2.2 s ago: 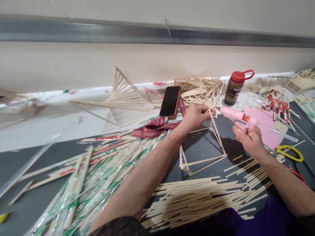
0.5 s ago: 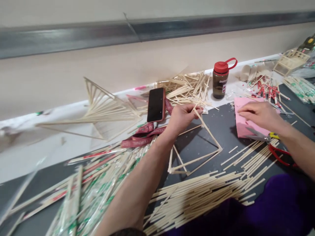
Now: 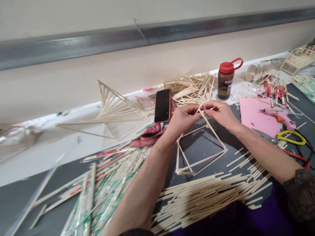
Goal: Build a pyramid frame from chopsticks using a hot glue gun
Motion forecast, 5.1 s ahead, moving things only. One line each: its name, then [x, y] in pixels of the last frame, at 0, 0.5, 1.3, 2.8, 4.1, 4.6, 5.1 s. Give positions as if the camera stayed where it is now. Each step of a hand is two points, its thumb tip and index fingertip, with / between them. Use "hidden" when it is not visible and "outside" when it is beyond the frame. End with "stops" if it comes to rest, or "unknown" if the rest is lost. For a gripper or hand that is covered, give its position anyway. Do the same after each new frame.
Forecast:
left hand: [208, 115]/[205, 112] [203, 109]/[201, 106] [205, 108]/[201, 108] [203, 110]/[203, 104] [203, 111]/[204, 107] stops
right hand: [202, 111]/[200, 109] [202, 111]/[200, 111] [201, 111]/[200, 113] [200, 111]/[199, 112] [203, 115]/[206, 117] stops

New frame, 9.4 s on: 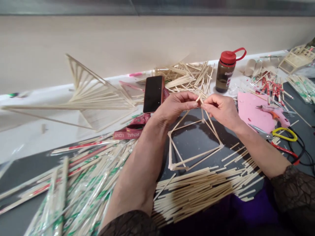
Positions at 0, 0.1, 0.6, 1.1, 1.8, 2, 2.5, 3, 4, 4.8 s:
left hand: [202, 106]/[199, 102] [202, 106]/[199, 102] [202, 106]/[199, 103] [201, 107]/[200, 101] [201, 106]/[198, 101] [201, 107]/[198, 101] [202, 106]/[199, 101] [201, 106]/[199, 101] [192, 89]/[191, 88] [170, 168]/[165, 160]
right hand: [201, 106]/[205, 110] [202, 105]/[205, 110] [202, 106]/[206, 110] [211, 118]/[209, 117] [206, 120]/[204, 120] [206, 121]/[204, 120] [205, 120]/[203, 120] [202, 121]/[202, 121] [203, 120]/[202, 121] [208, 116]/[204, 116]

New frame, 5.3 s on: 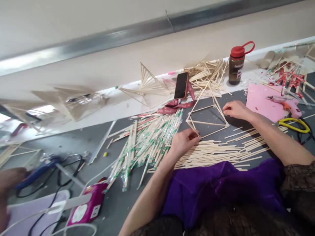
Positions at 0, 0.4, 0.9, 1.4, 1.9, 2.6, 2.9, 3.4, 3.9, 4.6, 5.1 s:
right hand: [225, 112]/[222, 113] [222, 111]/[221, 112] [220, 111]/[221, 112] [208, 97]/[211, 100] [210, 96]/[214, 100] stops

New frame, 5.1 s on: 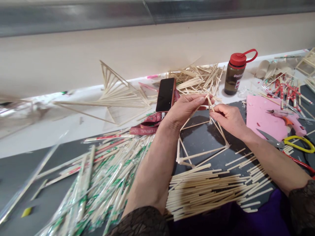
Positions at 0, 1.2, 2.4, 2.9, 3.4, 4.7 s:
left hand: [209, 97]/[212, 100] [215, 106]/[213, 104] [211, 104]/[209, 102] stops
right hand: [211, 113]/[217, 119] [210, 114]/[215, 120] [212, 113]/[217, 118] [212, 113]/[217, 118] [211, 113]/[216, 118] [292, 121]/[294, 124]

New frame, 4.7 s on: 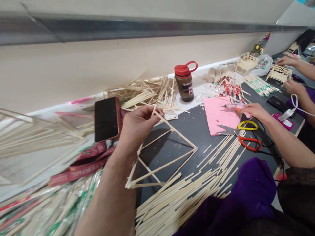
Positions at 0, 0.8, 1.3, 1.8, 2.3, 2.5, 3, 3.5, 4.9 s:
pink hot glue gun: [240, 108] [175, 108] [172, 111] [176, 111] stops
right hand: [240, 111]/[243, 113] [189, 113]/[188, 112] [186, 115]/[191, 119] [188, 117]/[192, 121] [186, 118]/[196, 127] [186, 118]/[196, 127] [186, 118]/[193, 125] [186, 119]/[196, 128] [185, 120]/[196, 127]

